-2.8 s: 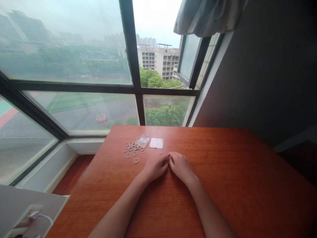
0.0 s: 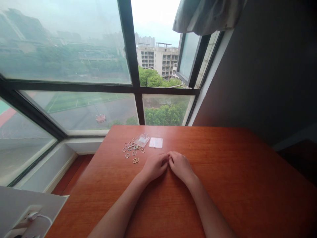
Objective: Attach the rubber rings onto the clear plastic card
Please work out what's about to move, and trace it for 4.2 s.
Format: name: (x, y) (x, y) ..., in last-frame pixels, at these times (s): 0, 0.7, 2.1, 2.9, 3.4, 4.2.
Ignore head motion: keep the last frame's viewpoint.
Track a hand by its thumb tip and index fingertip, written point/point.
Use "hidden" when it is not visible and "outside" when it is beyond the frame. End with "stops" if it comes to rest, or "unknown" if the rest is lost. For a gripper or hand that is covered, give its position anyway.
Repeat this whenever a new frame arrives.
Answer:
clear plastic card with pegs: (143, 141) (143, 141) (172, 150) (162, 149) stops
flat clear plastic lid: (156, 143) (156, 143) (184, 147) (177, 147) (174, 148) (174, 148)
bunch of small rubber rings: (133, 150) (137, 150) hidden (159, 164) (162, 166) (162, 166)
left hand: (166, 163)/(168, 164) (133, 140)/(132, 135) (164, 159)/(169, 150) (155, 161)/(155, 161) (155, 164)/(155, 165) (153, 166)/(154, 171)
right hand: (171, 158)/(168, 160) (170, 156)/(168, 157) (186, 150)/(185, 151) (180, 152)/(179, 151) (178, 153)/(176, 151) (178, 153)/(176, 151)

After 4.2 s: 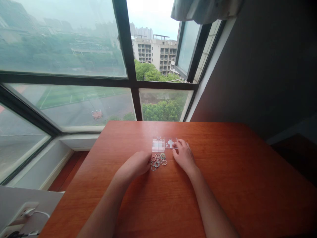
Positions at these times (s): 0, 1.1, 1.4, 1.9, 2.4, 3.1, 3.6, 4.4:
left hand: (150, 162)/(151, 167) (155, 155)/(157, 158) (153, 158)/(154, 162) (153, 162)/(152, 165) (151, 152)/(151, 153) (151, 152)/(152, 154) (151, 152)/(151, 155) (146, 173)/(149, 170)
right hand: (175, 149)/(173, 147) (175, 149)/(172, 147) (175, 149)/(173, 147) (175, 149)/(173, 147) (174, 149)/(171, 149) (177, 146)/(176, 140) (174, 149)/(173, 148) (167, 157)/(164, 154)

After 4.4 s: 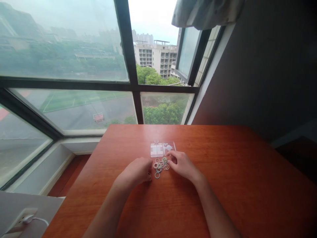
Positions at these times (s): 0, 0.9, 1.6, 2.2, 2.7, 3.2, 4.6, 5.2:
left hand: (148, 178)/(151, 175) (155, 171)/(156, 170) (151, 163)/(149, 166) (148, 164)/(150, 165) (149, 162)/(152, 166) (156, 158)/(157, 159) (150, 146)/(151, 146) (152, 148)/(153, 148)
right hand: (170, 161)/(166, 158) (165, 167)/(164, 163) (168, 163)/(165, 162) (171, 164)/(170, 167) (170, 168)/(170, 170) (168, 157)/(169, 159) (167, 160)/(165, 161) (160, 168)/(158, 169)

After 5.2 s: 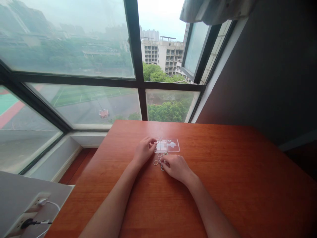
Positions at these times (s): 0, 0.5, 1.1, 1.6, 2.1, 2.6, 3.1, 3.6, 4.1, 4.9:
left hand: (156, 143)/(157, 144) (156, 143)/(157, 143) (166, 149)/(166, 151) (155, 142)/(156, 142) (154, 143)/(156, 142) (154, 144)/(157, 143) (162, 146)/(164, 147) (166, 150)/(166, 151) (155, 141)/(156, 142) (155, 142)/(157, 142)
right hand: (163, 163)/(161, 164) (169, 152)/(167, 153) (171, 150)/(169, 150) (170, 151)/(168, 153) (167, 156)/(164, 157) (165, 163)/(163, 164) (170, 150)/(168, 152) (171, 150)/(169, 150) (170, 152)/(168, 152) (166, 158)/(165, 158)

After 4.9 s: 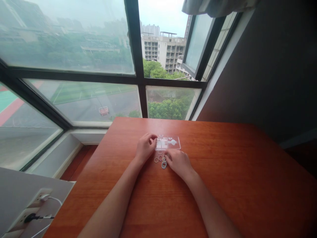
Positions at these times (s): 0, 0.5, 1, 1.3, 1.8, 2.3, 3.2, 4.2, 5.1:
left hand: (155, 140)/(157, 139) (155, 140)/(157, 140) (155, 141)/(158, 139) (157, 141)/(159, 140) (169, 148)/(169, 150) (155, 138)/(155, 139) (155, 139)/(156, 139) (169, 150)/(169, 152) (155, 139)/(156, 139)
right hand: (166, 155)/(165, 156) (169, 156)/(167, 156) (168, 157)/(168, 158) (167, 153)/(166, 154) (172, 147)/(172, 149) (172, 147)/(170, 149) (167, 158)/(166, 159) (172, 149)/(172, 150) (165, 155)/(161, 153)

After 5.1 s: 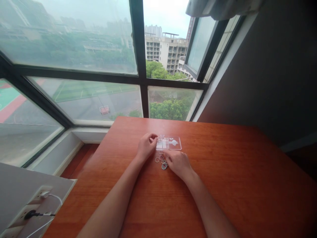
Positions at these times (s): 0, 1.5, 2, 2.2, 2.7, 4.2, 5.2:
left hand: (156, 139)/(158, 139) (156, 140)/(158, 139) (156, 140)/(158, 139) (156, 139)/(158, 138) (170, 147)/(170, 149) (158, 142)/(159, 139) (157, 141)/(159, 139)
right hand: (166, 155)/(162, 153) (168, 158)/(167, 160) (169, 159)/(168, 160) (170, 157)/(168, 157) (173, 150)/(171, 151) (171, 156)/(168, 156) (170, 159)/(166, 155)

